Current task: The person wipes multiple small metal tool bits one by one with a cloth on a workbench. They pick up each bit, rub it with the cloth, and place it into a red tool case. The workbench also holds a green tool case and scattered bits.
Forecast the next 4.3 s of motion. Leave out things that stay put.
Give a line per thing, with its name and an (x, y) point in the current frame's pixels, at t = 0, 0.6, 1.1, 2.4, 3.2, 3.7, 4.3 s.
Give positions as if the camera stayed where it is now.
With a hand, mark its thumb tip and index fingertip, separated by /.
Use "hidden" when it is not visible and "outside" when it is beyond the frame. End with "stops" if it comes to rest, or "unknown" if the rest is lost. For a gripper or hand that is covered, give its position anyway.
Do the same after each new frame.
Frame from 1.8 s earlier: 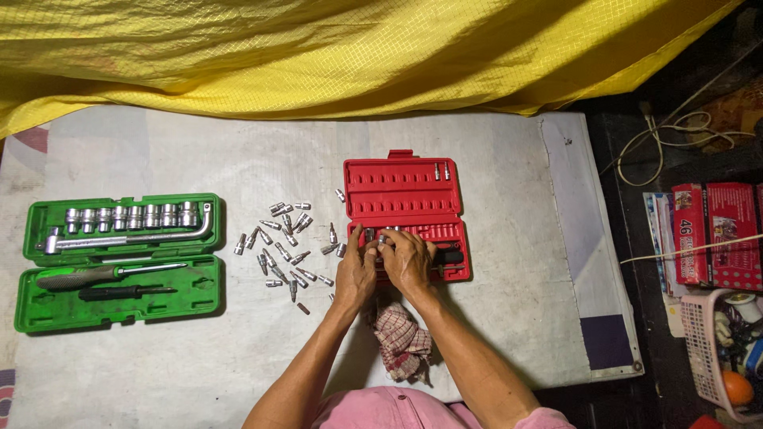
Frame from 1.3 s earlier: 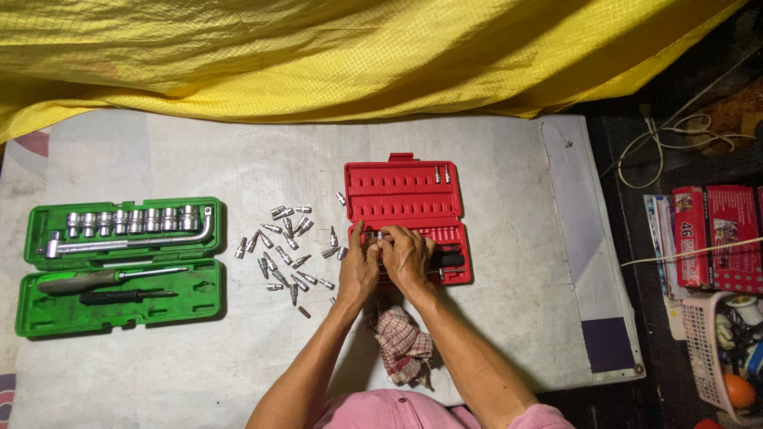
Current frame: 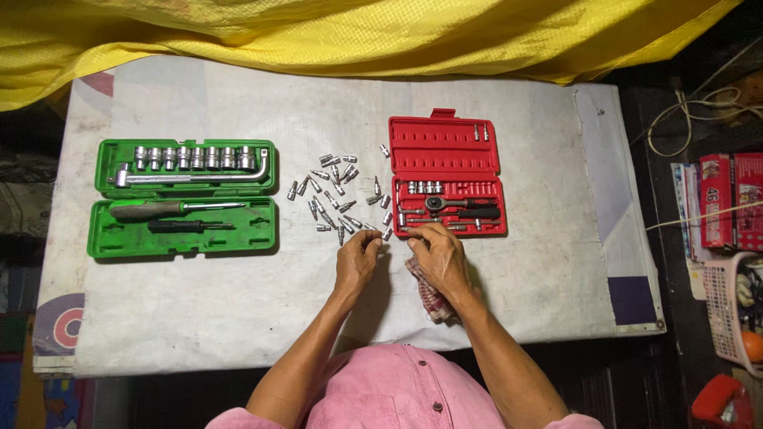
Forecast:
red and white checkered cloth: (432, 296) (432, 296) (432, 296) (417, 281) (435, 296) (440, 297) (467, 260)
small chrome socket: (373, 199) (373, 199) hidden (383, 262) (422, 267) (428, 271) (439, 280)
left hand: (377, 239)/(379, 235) (371, 214)/(368, 206) (378, 204)/(384, 188) (373, 266)/(375, 260) (415, 277)/(421, 264) (418, 280)/(424, 265) (431, 288)/(437, 277)
right hand: (413, 242)/(413, 233) (403, 238)/(403, 231) (397, 224)/(395, 215) (413, 264)/(410, 249) (435, 286)/(444, 267) (443, 294)/(446, 264) (484, 254)/(491, 232)

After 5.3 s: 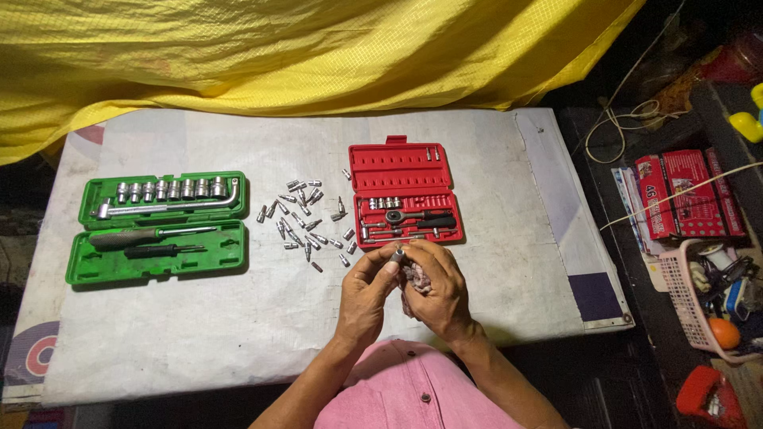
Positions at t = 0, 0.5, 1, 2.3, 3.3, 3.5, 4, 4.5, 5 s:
red and white checkered cloth: (415, 281) (408, 273) (410, 274) (396, 271) (409, 267) (402, 275) (422, 267) stops
small chrome socket: (397, 255) (386, 245) (380, 255) hidden hidden hidden (361, 258) stops
left hand: (392, 267)/(397, 252) (380, 257)/(383, 246) (379, 262)/(378, 252) (392, 268)/(388, 242) (392, 255)/(380, 215) (388, 246)/(370, 206) (420, 294)/(404, 249) (414, 280)/(410, 249) (406, 286)/(406, 266)
right hand: (405, 275)/(407, 245) (398, 285)/(412, 242) (401, 270)/(411, 243) (405, 280)/(400, 246) (430, 249)/(428, 239) (424, 266)/(426, 246) (424, 248)/(431, 237) (416, 253)/(424, 228) (417, 258)/(422, 235)

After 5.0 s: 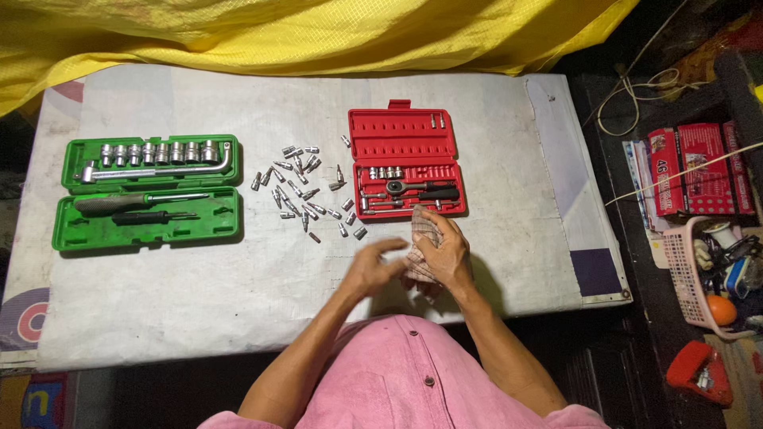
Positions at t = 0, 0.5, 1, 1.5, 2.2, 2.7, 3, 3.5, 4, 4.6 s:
red and white checkered cloth: (421, 248) (399, 266) (405, 262) (407, 266) (423, 262) (432, 266) (437, 270) (428, 271) (394, 283) (390, 281)
small chrome socket: (360, 234) (372, 228) (385, 223) (386, 223) (394, 227) (398, 241) (396, 247) (398, 236) (376, 241) (373, 244)
left hand: (406, 264)/(405, 244) (359, 235)/(361, 226) (382, 228)/(386, 222) (382, 229)/(392, 220) (391, 236)/(398, 221) (396, 251)/(398, 234) (396, 257)/(393, 236) (390, 245)/(397, 235) (374, 255)/(382, 237) (367, 247)/(380, 238)
right hand: (418, 235)/(424, 212) (390, 251)/(391, 230) (398, 249)/(397, 222) (399, 257)/(397, 225) (414, 253)/(413, 222) (421, 265)/(418, 237) (424, 270)/(420, 241) (416, 269)/(415, 239) (381, 278)/(383, 241) (382, 274)/(382, 241)

